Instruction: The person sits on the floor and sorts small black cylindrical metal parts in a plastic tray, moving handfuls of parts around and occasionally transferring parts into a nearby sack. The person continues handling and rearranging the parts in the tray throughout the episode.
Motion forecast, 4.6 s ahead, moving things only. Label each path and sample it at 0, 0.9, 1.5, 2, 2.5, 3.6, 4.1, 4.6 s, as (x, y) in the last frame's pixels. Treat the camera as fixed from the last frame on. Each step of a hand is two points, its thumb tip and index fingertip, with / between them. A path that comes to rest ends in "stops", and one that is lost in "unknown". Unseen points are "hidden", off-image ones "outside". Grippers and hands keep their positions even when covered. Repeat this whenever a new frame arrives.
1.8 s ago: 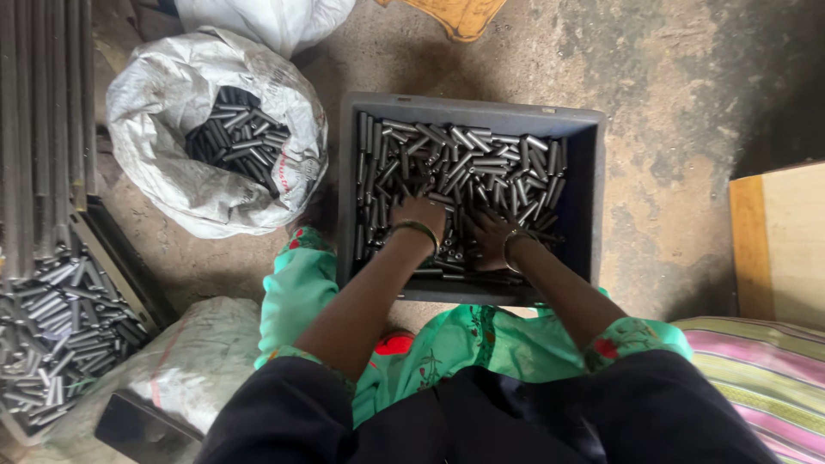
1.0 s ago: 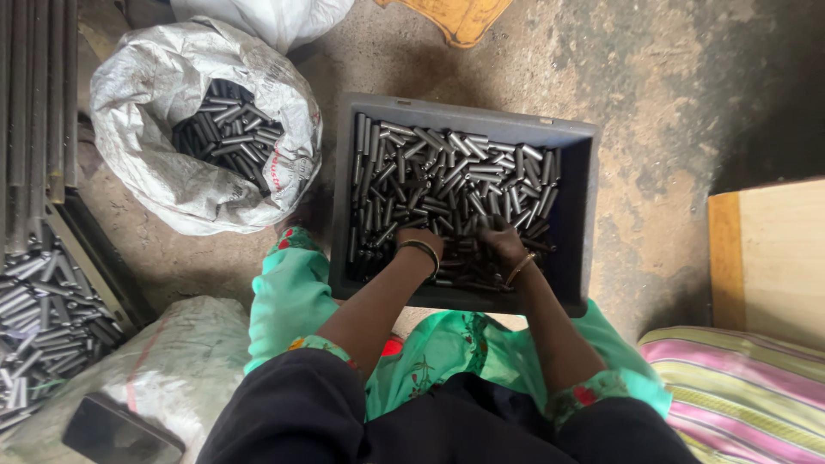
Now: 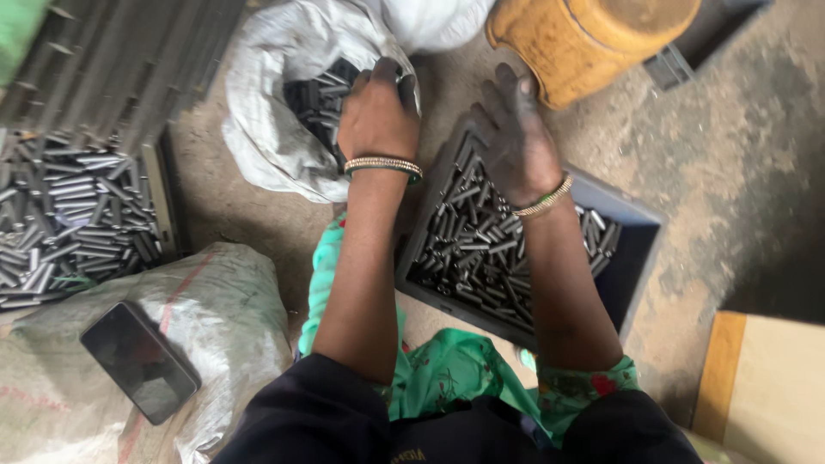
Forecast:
handful of metal cylinders: hidden hidden hidden (550, 270) (485, 140) hidden hidden hidden
left hand: (406, 82)/(391, 70) (446, 248)/(445, 224) (452, 249)/(455, 228) (455, 261)/(459, 254) (442, 106)/(423, 86) (451, 299)/(459, 271) (469, 291)/(479, 274) (485, 282)/(490, 276)
right hand: (531, 91)/(500, 78) (453, 259)/(480, 237) (467, 268)/(480, 254) (565, 275)/(564, 267) (488, 147)/(498, 120) (484, 310)/(504, 275) (492, 305)/(506, 282) (489, 306)/(512, 284)

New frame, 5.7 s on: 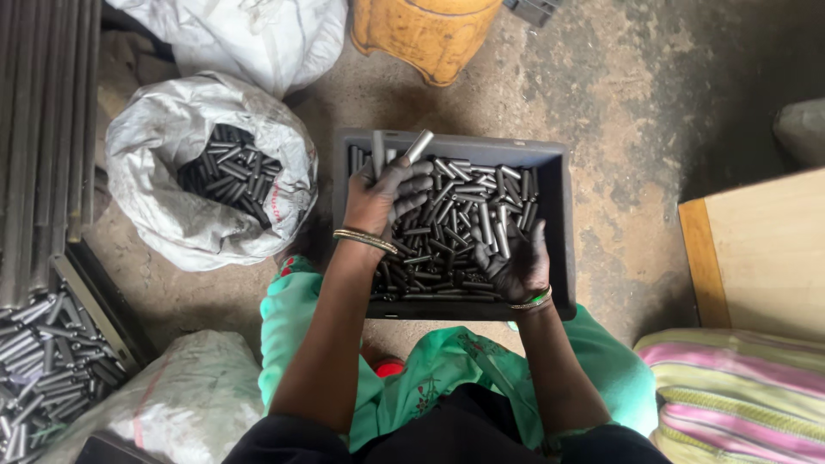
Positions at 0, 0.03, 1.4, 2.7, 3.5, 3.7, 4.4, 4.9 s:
handful of metal cylinders: (397, 157) (394, 155) (289, 158) (295, 145) (208, 115) (269, 122) hidden hidden
left hand: (403, 160)/(410, 158) (400, 159)/(407, 157) (294, 140)/(295, 137) (307, 124)/(306, 123) (225, 109)/(186, 97) (294, 112)/(289, 113) (409, 251)/(415, 232) (405, 251)/(417, 231)
right hand: (545, 219)/(495, 209) (545, 215)/(493, 206) (388, 211)/(448, 187) (483, 230)/(476, 222) (311, 86)/(321, 89) (435, 157)/(430, 148) (422, 266)/(455, 241) (452, 249)/(467, 237)

